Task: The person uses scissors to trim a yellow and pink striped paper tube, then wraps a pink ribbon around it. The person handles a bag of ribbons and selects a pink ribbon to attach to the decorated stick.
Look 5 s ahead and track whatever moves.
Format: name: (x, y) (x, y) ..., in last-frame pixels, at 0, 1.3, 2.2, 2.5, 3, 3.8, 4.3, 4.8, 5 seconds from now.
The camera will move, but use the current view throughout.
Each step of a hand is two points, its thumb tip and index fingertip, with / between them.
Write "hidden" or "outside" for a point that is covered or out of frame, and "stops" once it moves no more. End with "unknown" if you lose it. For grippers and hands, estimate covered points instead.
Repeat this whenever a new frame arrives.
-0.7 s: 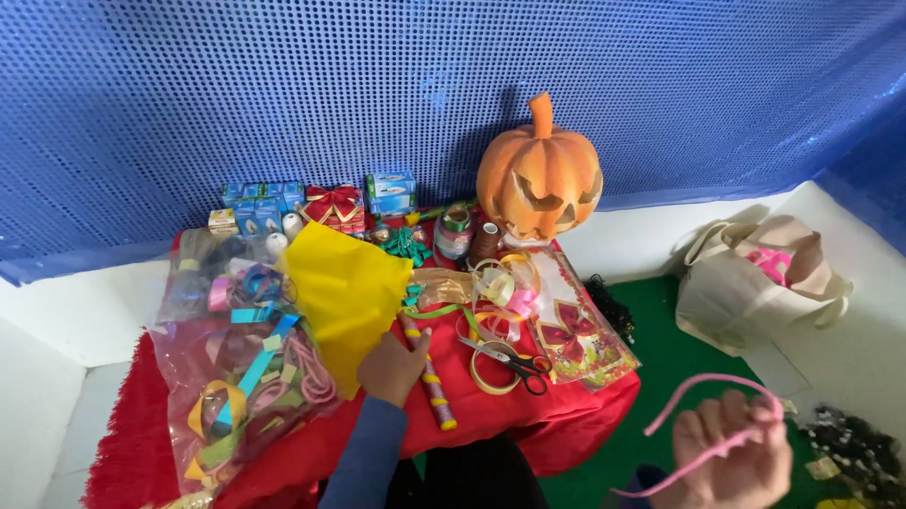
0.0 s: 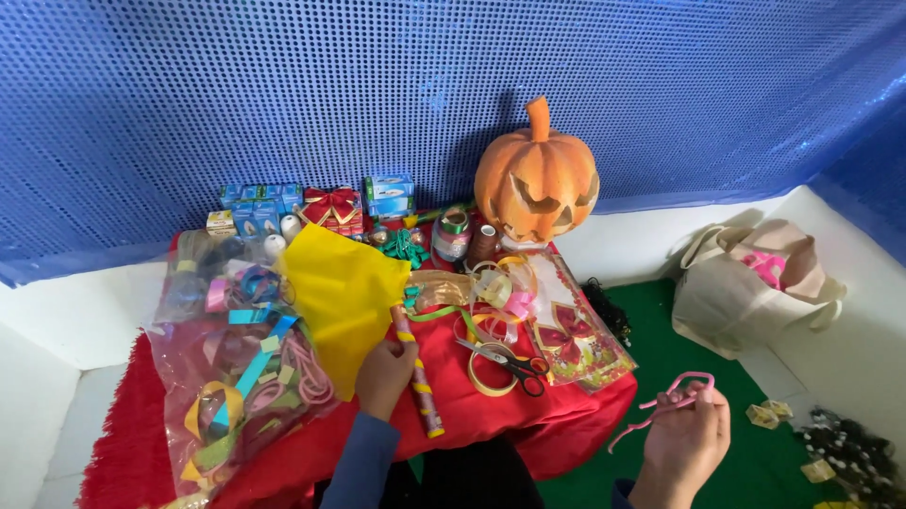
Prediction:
yellow and pink striped paper tube: (418, 372) (421, 375) (454, 417) (438, 414) (442, 411) (450, 415) (452, 427) (458, 429) (460, 428)
thin pink ribbon: (682, 396) (630, 392) (482, 363) (484, 377) (469, 449) (477, 446) (479, 448) (482, 443) (484, 441)
left hand: (414, 341)/(408, 358) (427, 347)/(430, 358) (460, 399)/(439, 362) (444, 389)/(428, 357) (449, 400)/(443, 363) (460, 410)/(441, 386) (462, 411)/(456, 389) (464, 414)/(462, 379) (466, 416)/(463, 376)
right hand: (708, 391)/(697, 395) (651, 376)/(644, 376) (490, 368)/(483, 362) (508, 392)/(502, 387) (483, 417)/(477, 399) (484, 400)/(488, 398) stops

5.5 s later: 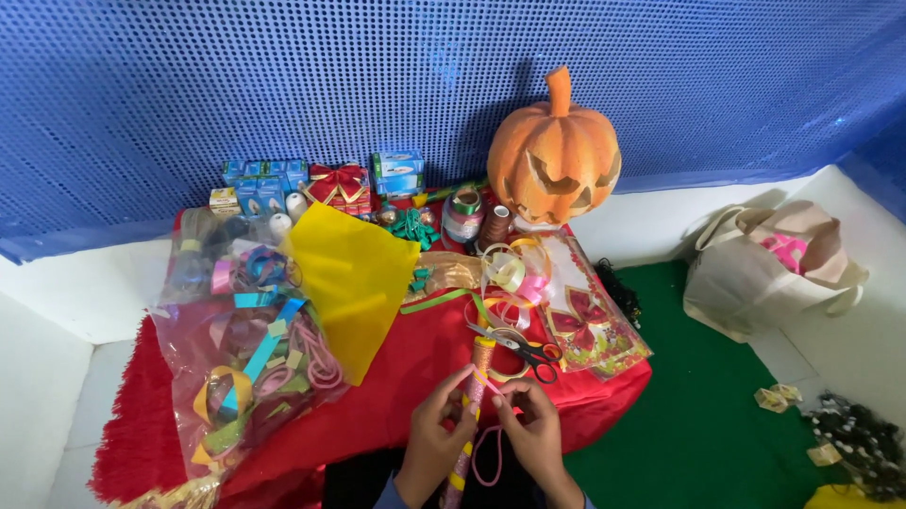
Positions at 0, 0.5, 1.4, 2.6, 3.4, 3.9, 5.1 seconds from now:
thin pink ribbon: (493, 431) (494, 434) (498, 438) (493, 444) (491, 448) stops
left hand: (474, 406)/(472, 365) (474, 407)/(472, 370) (485, 419)/(476, 373) (476, 406)/(492, 414) (480, 410)/(476, 425) (470, 405)/(480, 420) (447, 392)/(465, 417)
right hand: (496, 399)/(499, 393) (502, 400)/(503, 392) (507, 393)/(508, 392) (491, 407)/(498, 404) (483, 415)/(489, 409) (481, 417)/(488, 411) (479, 421)/(478, 416)

